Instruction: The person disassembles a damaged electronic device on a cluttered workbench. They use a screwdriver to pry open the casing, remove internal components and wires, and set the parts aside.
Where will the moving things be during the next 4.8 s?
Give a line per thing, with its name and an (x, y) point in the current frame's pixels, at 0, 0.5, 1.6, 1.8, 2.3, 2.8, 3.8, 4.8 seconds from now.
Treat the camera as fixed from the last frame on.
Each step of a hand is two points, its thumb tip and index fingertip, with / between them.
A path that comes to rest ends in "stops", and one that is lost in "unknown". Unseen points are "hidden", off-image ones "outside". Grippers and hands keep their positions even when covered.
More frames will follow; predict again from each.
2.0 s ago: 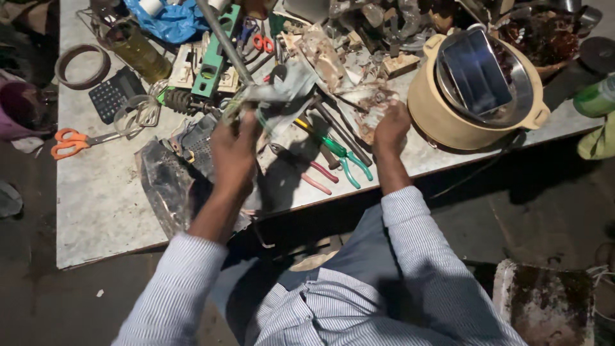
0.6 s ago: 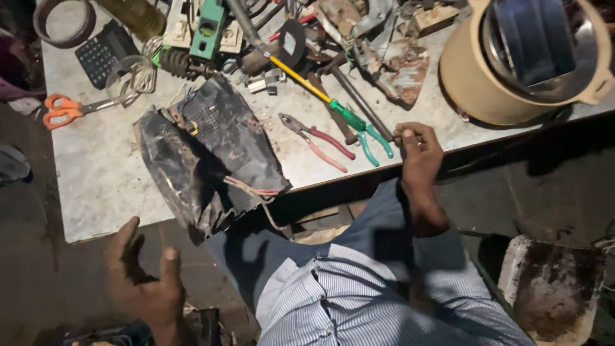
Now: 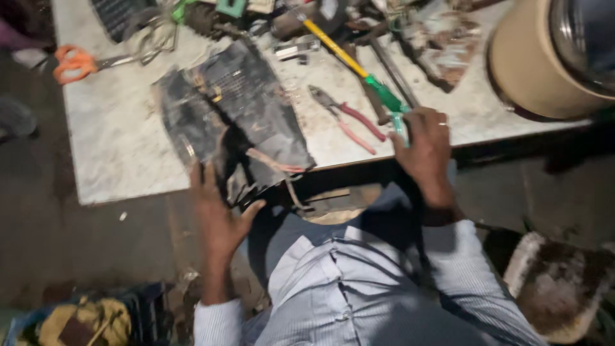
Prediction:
crumpled black metal casing: (231, 120) (221, 128) (210, 129) (210, 123) (217, 127) (215, 126) (155, 129) (197, 143)
left hand: (263, 204)/(208, 164) (250, 195)/(207, 166) (251, 132)/(191, 112) (238, 128)/(191, 117) (228, 133)/(186, 120) (211, 132)/(182, 118) (152, 70)/(118, 68) (148, 86)/(127, 97)
right hand: (395, 134)/(405, 118) (378, 132)/(383, 129) (287, 205)/(277, 169) (285, 203)/(279, 170) (287, 196)/(279, 171) (274, 222)/(264, 186) (170, 173)/(148, 163) (242, 193)/(236, 191)

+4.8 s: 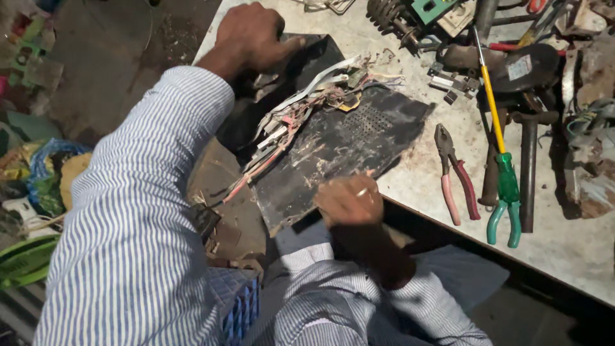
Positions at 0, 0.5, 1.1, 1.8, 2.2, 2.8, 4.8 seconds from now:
crumpled black metal casing: (322, 135) (325, 143) (326, 146) (328, 131) (333, 127) (326, 128) (309, 22)
left hand: (299, 43)/(273, 39) (289, 42)/(268, 28) (286, 37)/(259, 39) (298, 28)/(276, 20) (303, 33)/(295, 9) (206, 131)/(208, 124) (215, 90)/(228, 100)
right hand: (322, 199)/(320, 196) (327, 223)/(327, 221) (336, 229)/(338, 227) (342, 215)/(341, 208) (373, 204)/(368, 198) (367, 207)/(363, 190) outside

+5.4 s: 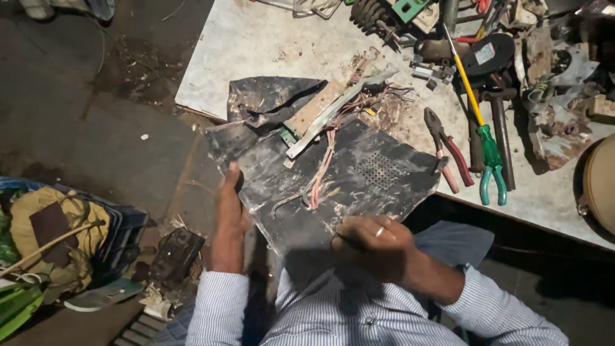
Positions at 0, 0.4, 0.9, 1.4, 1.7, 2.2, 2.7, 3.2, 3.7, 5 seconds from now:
crumpled black metal casing: (317, 173) (311, 171) (312, 172) (315, 171) (315, 173) (312, 169) (310, 173) (319, 175) (318, 170) (280, 144)
wire bundle with brown circuit board: (341, 104) (341, 104) (336, 121) (397, 72) (449, 54) (485, 81) (422, 81) (422, 89) stops
small green circuit board with ribbon cable: (291, 139) (291, 139) (291, 139) (291, 139) (291, 139) (291, 139) (291, 139) (329, 126) (394, 78) (426, 58)
bent gray metal scrap: (562, 82) (562, 82) (562, 82) (562, 82) (562, 82) (562, 82) (562, 82) (562, 82) (562, 82) outside
rusty metal plate: (562, 136) (562, 136) (562, 136) (562, 136) (562, 136) (562, 136) (562, 136) (562, 136) (562, 136) (578, 73)
left hand: (232, 164)/(246, 157) (224, 164)/(244, 162) (226, 164)/(248, 169) (222, 169)/(242, 163) (224, 167)/(241, 163) (224, 163)/(237, 158) (225, 163)/(237, 157) (226, 161)/(240, 174) (225, 162)/(244, 163) (210, 165)/(225, 156)
right hand: (337, 239)/(337, 236) (365, 176)/(357, 149) (333, 137)/(313, 99) (405, 76)/(406, 47) (474, 36)/(479, 33) (505, 27)/(512, 25) (406, 63)/(434, 49) (375, 120)/(377, 113) (443, 69)/(448, 63) (523, 126)/(578, 93)

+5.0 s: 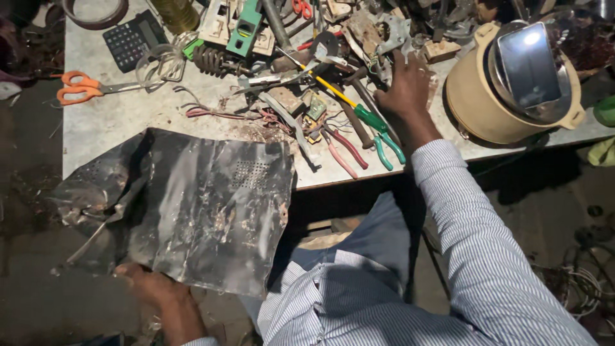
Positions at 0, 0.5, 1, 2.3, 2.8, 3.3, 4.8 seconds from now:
crumpled black metal casing: (187, 207) (199, 204) (208, 203) (194, 195) (181, 206) (146, 338) (98, 279)
bent gray metal scrap: (396, 38) (395, 35) (383, 14) (158, 218) (145, 236) outside (77, 292)
rusty metal plate: (375, 43) (373, 38) (346, 12) (166, 179) (126, 197) (96, 322) (88, 261)
left hand: (118, 266)/(136, 246) (118, 258)/(138, 244) (123, 249)/(151, 248) (166, 242)/(170, 235) (166, 260)/(182, 255) outside outside
right hand: (378, 92)/(397, 52) (391, 86)/(403, 56) (375, 72)/(392, 46) (235, 186)/(197, 193) (267, 172)/(252, 146) (259, 184)/(246, 161) (279, 208)/(268, 188)

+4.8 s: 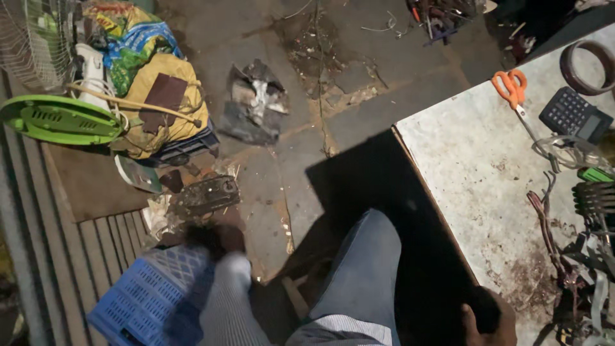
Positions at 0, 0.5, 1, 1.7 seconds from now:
left hand: (241, 207)/(231, 209) (333, 239)/(327, 225) outside outside
right hand: (465, 305)/(489, 292) (453, 326)/(468, 315) outside/(471, 313) outside

